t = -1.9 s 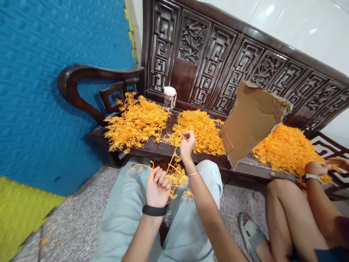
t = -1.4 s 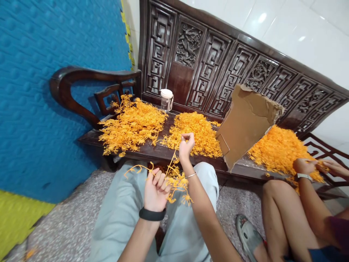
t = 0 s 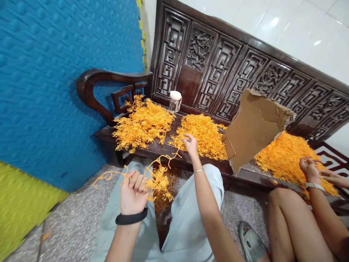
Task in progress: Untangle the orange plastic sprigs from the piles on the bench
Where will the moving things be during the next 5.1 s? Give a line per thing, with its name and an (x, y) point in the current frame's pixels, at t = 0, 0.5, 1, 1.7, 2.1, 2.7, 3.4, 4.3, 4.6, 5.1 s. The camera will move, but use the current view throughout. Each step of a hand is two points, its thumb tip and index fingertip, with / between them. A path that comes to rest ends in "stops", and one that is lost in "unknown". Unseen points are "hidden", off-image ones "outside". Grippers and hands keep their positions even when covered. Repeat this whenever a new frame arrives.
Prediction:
branching orange plastic sprig: (153, 176) (141, 173) (144, 173) (146, 172) (157, 175) (166, 178) (169, 178) (163, 178) (152, 176) (154, 178)
left hand: (137, 172)/(130, 187) (123, 175)/(119, 191) (129, 174)/(125, 189) (131, 173)/(127, 188) (144, 172)/(139, 187) (153, 174)/(147, 189) (157, 174)/(152, 188) (150, 173)/(146, 190) (134, 173)/(129, 189) (134, 173)/(128, 190)
right hand: (183, 138)/(183, 135) (159, 160)/(151, 165) (155, 170)/(149, 164) (160, 156)/(160, 155) (179, 144)/(180, 144) (182, 143)/(182, 142) (183, 144)/(182, 143) (179, 145)/(178, 146) (170, 154)/(170, 152) (171, 156)/(172, 157)

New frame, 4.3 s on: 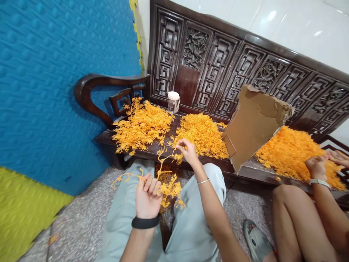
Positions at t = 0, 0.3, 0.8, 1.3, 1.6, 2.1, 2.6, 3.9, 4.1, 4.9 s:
branching orange plastic sprig: (162, 179) (151, 177) (153, 179) (168, 181) (167, 187) (153, 178) (149, 179) (143, 177) (144, 177) (144, 175)
left hand: (150, 175)/(145, 191) (133, 175)/(128, 191) (133, 175)/(127, 192) (156, 175)/(151, 191) (158, 180)/(152, 200) (136, 176)/(129, 194) (132, 176)/(126, 193) (127, 176)/(121, 193) (130, 176)/(123, 192) (135, 174)/(131, 188)
right hand: (177, 145)/(177, 146) (169, 155)/(169, 152) (170, 157)/(171, 158) (180, 142)/(180, 146) (203, 135)/(202, 138) (189, 137)/(188, 137) (183, 140)/(183, 137) (161, 174)/(153, 168) (156, 177)/(152, 175) (153, 189)/(148, 182)

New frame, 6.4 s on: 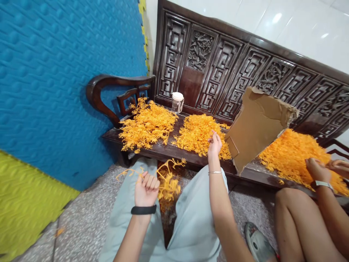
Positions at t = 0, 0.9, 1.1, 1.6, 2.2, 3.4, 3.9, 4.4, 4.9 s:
branching orange plastic sprig: (162, 180) (153, 171) (152, 172) (148, 172) (146, 171) (163, 175) (150, 170) stops
left hand: (148, 173)/(142, 186) (138, 171)/(132, 185) (135, 171)/(130, 186) (130, 172)/(125, 187) (129, 173)/(125, 187) (152, 170)/(147, 184) (136, 171)/(130, 185) (137, 170)/(132, 183) (137, 170)/(133, 182)
right hand: (212, 133)/(207, 130) (181, 141)/(181, 132) (179, 142)/(180, 133) (184, 140)/(182, 133) (163, 158)/(164, 171) (190, 137)/(191, 141) (188, 132)/(188, 132) (164, 176)/(163, 177) (166, 182)/(167, 180)

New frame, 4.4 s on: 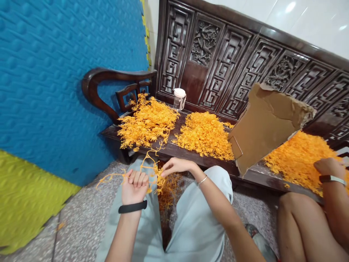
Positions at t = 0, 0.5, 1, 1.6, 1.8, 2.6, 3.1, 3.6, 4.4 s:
branching orange plastic sprig: (148, 170) (150, 171) (154, 160) (156, 168) (158, 170) (152, 169) (158, 167) (159, 173) (157, 169)
left hand: (135, 170)/(130, 183) (136, 170)/(131, 183) (145, 167)/(140, 181) (142, 168)/(137, 182) (144, 169)/(139, 182) (137, 168)/(133, 184) (147, 167)/(143, 182) (146, 167)/(142, 182) (142, 168)/(138, 183)
right hand: (162, 177)/(162, 178) (166, 183)/(166, 181) (168, 150)/(168, 152) (198, 132)/(198, 132) (196, 133)/(197, 130) (164, 168)/(163, 177) (169, 160)/(168, 160) (193, 133)/(189, 134) (195, 133)/(196, 127)

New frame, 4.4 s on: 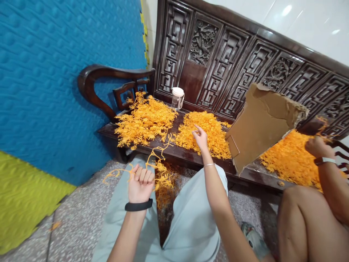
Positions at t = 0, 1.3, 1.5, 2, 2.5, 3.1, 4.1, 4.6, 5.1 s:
branching orange plastic sprig: (154, 167) (146, 173) (147, 172) (161, 169) (179, 175) (179, 175) (150, 170) (138, 173) (136, 167)
left hand: (139, 166)/(135, 181) (130, 164)/(126, 180) (129, 165)/(124, 181) (151, 166)/(144, 180) (172, 171)/(165, 187) (181, 173)/(172, 192) (134, 165)/(126, 182) (119, 168)/(115, 185) (118, 168)/(113, 184)
right hand: (193, 132)/(194, 126) (160, 168)/(159, 165) (160, 160)/(159, 159) (193, 131)/(193, 133) (202, 133)/(203, 135) (200, 133)/(201, 135) (195, 129)/(195, 126) (167, 168)/(153, 172) (170, 162)/(162, 154)

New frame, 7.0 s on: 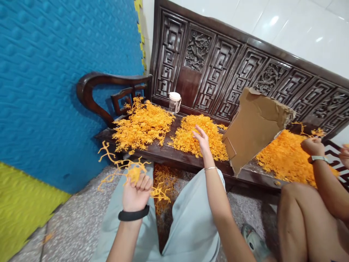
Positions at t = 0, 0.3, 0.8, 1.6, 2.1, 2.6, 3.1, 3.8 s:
branching orange plastic sprig: (134, 170) (136, 169) (146, 166) (166, 171) (164, 171) (151, 174) (135, 171) (138, 172)
left hand: (136, 170)/(132, 186) (134, 171)/(132, 185) (136, 169)/(132, 184) (156, 170)/(151, 186) (161, 177)/(157, 196) (135, 172)/(131, 188) (121, 173)/(117, 189) (123, 171)/(117, 188)
right hand: (195, 133)/(195, 128) (168, 157)/(164, 154) (159, 153)/(157, 157) (180, 141)/(183, 138) (196, 133)/(199, 132) (178, 141)/(161, 158) (152, 175)/(149, 173) (166, 158)/(169, 151)

